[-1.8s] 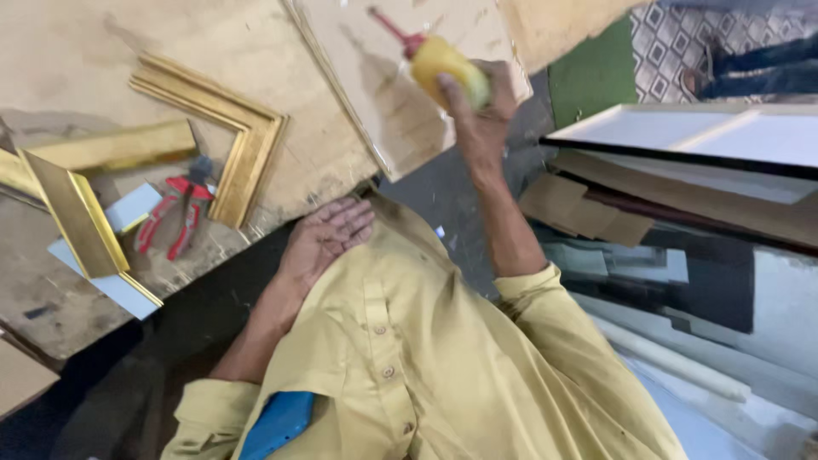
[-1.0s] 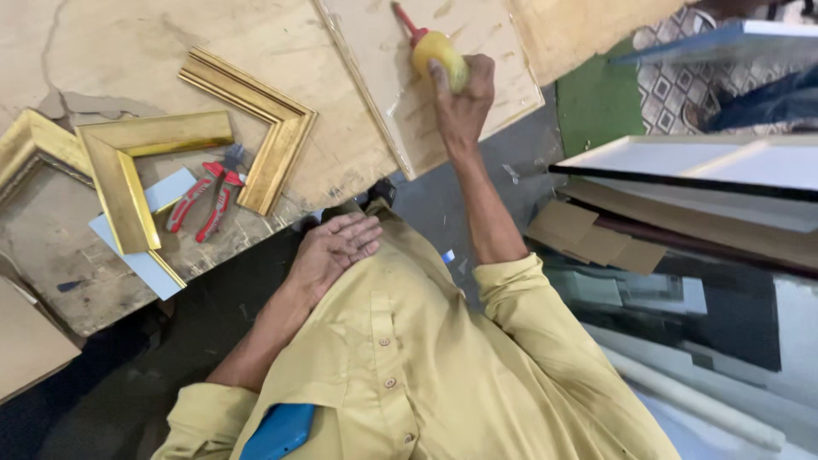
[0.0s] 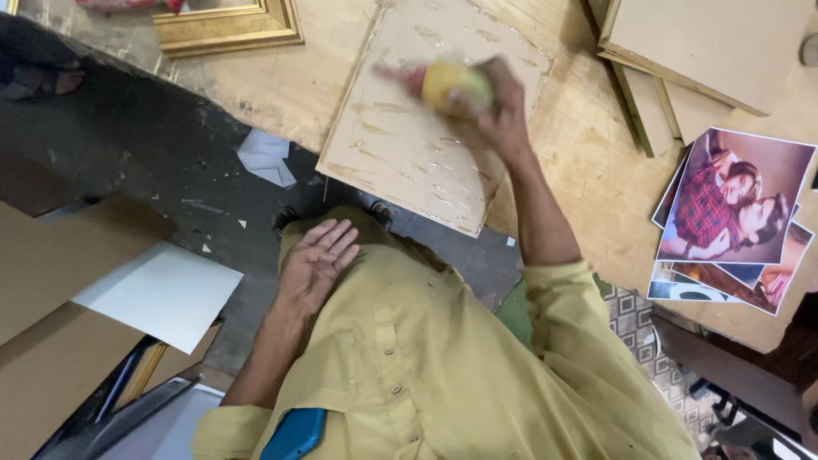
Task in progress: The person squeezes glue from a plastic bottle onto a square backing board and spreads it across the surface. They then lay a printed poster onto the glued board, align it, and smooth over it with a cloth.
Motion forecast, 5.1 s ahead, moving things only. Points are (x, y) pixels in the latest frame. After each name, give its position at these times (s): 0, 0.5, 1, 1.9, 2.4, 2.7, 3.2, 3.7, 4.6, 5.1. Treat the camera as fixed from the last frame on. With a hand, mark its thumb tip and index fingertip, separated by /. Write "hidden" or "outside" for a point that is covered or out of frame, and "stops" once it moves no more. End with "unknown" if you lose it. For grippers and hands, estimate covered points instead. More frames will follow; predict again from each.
yellow glue bottle with red nozzle: (450, 86) (484, 104) (517, 112) (583, 109) (618, 234) (602, 186) (621, 98) (622, 112) hidden hidden
square tan backing board: (432, 121) (432, 121) (432, 121) (432, 121) (432, 121) (432, 121) (424, 110) (402, 122) (373, 160) (467, 173)
left hand: (329, 258)/(334, 221) (342, 260)/(343, 222) (371, 252)/(371, 215) (369, 229)/(363, 196) (374, 213)/(374, 180) (378, 214)/(379, 180) (358, 210)/(362, 190) (336, 218)/(325, 175) (322, 190)/(321, 164) (401, 246)/(413, 225)
right hand: (453, 99)/(471, 81) (484, 109)/(502, 86) (522, 116)/(542, 99) (577, 124)/(597, 114) (634, 246)/(629, 216) (602, 207)/(595, 179) (600, 99)/(640, 84) (523, 121)/(537, 81) (445, 328)/(425, 271) (541, 281)/(565, 252)

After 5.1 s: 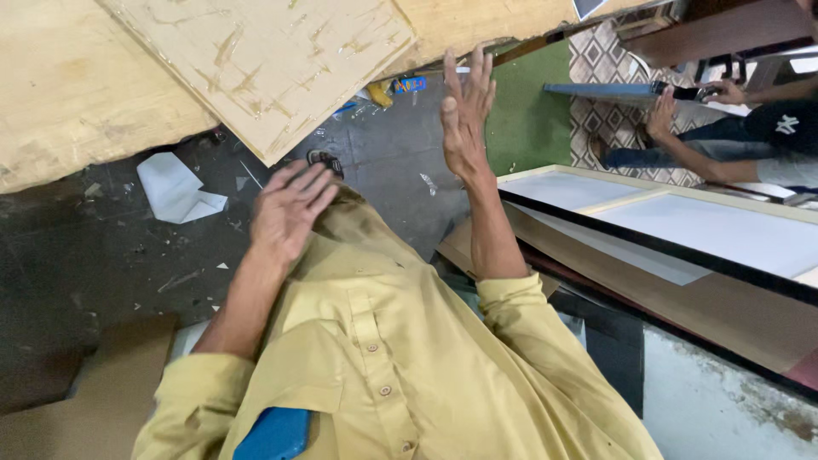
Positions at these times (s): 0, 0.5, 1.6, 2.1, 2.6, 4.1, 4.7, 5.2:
square tan backing board: (268, 57) (272, 80) (241, 59) (253, 67) (302, 59) (294, 55) (307, 58) (278, 18)
left hand: (306, 184)/(305, 157) (209, 166)/(250, 151) (274, 191)/(279, 140) (204, 202)/(187, 161) (231, 169)/(230, 133) (268, 173)/(233, 129) (257, 163)/(258, 127) (252, 121)/(270, 96)
right hand: (448, 105)/(452, 56) (363, 121)/(361, 75) outside (414, 94)/(427, 52) (238, 203)/(235, 137) (399, 120)/(432, 56) (295, 213)/(282, 141) (300, 69)/(278, 36)

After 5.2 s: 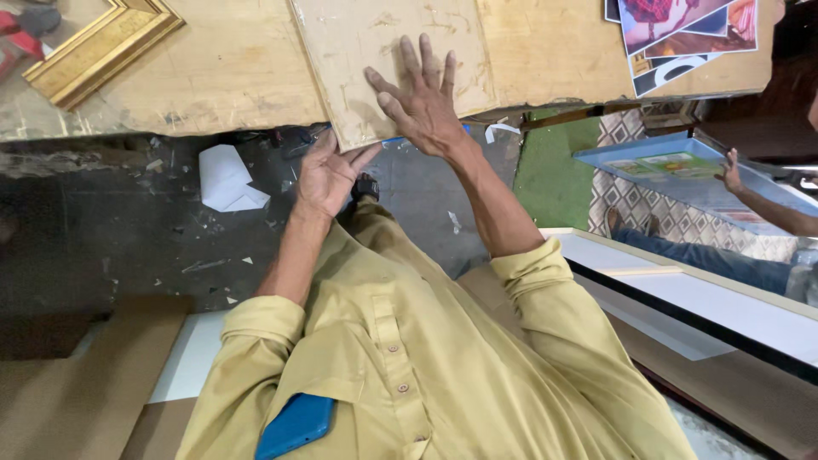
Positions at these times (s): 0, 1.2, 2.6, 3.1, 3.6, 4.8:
square tan backing board: (383, 57) (383, 51) (350, 47) stops
photo of couple in red plaid: (665, 15) (665, 15) (665, 15) (665, 15) outside outside
dark red photo print: hidden hidden (639, 9) (581, 27) outside outside
left hand: (331, 134)/(350, 117) (321, 133)/(343, 117) (609, 117)/(623, 79) (567, 21)/(553, 2) outside outside
right hand: (383, 100)/(369, 71) (391, 157)/(388, 128) (693, 113)/(724, 103) (770, 50)/(773, 45) (799, 71)/(809, 70) unknown

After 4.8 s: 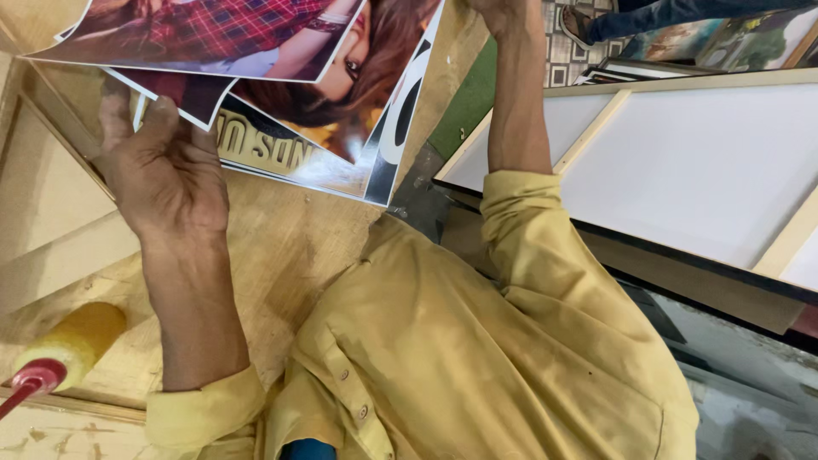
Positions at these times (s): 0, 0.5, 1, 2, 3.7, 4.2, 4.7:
poster of woman in black dress: hidden (392, 104) (386, 96) outside hidden outside (111, 405)
photo of couple in red plaid: (211, 28) (208, 74) stops
dark red photo print: (185, 95) (243, 149) hidden hidden hidden hidden hidden
left hand: (166, 102)/(124, 56) (230, 150)/(213, 132) (335, 194)/(315, 194) (408, 189)/(384, 166) unknown

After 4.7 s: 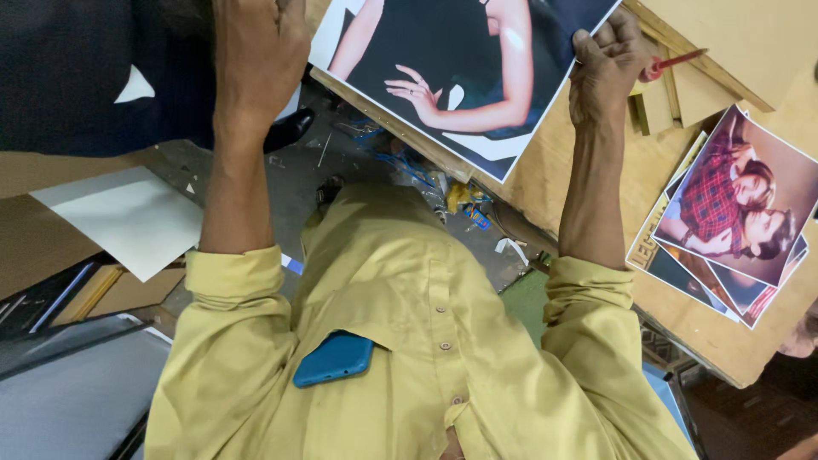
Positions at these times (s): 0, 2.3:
square tan backing board: (390, 125) (412, 213)
poster of woman in black dress: (447, 64) (409, 130)
left hand: outside/(282, 3) (302, 120)/(325, 119)

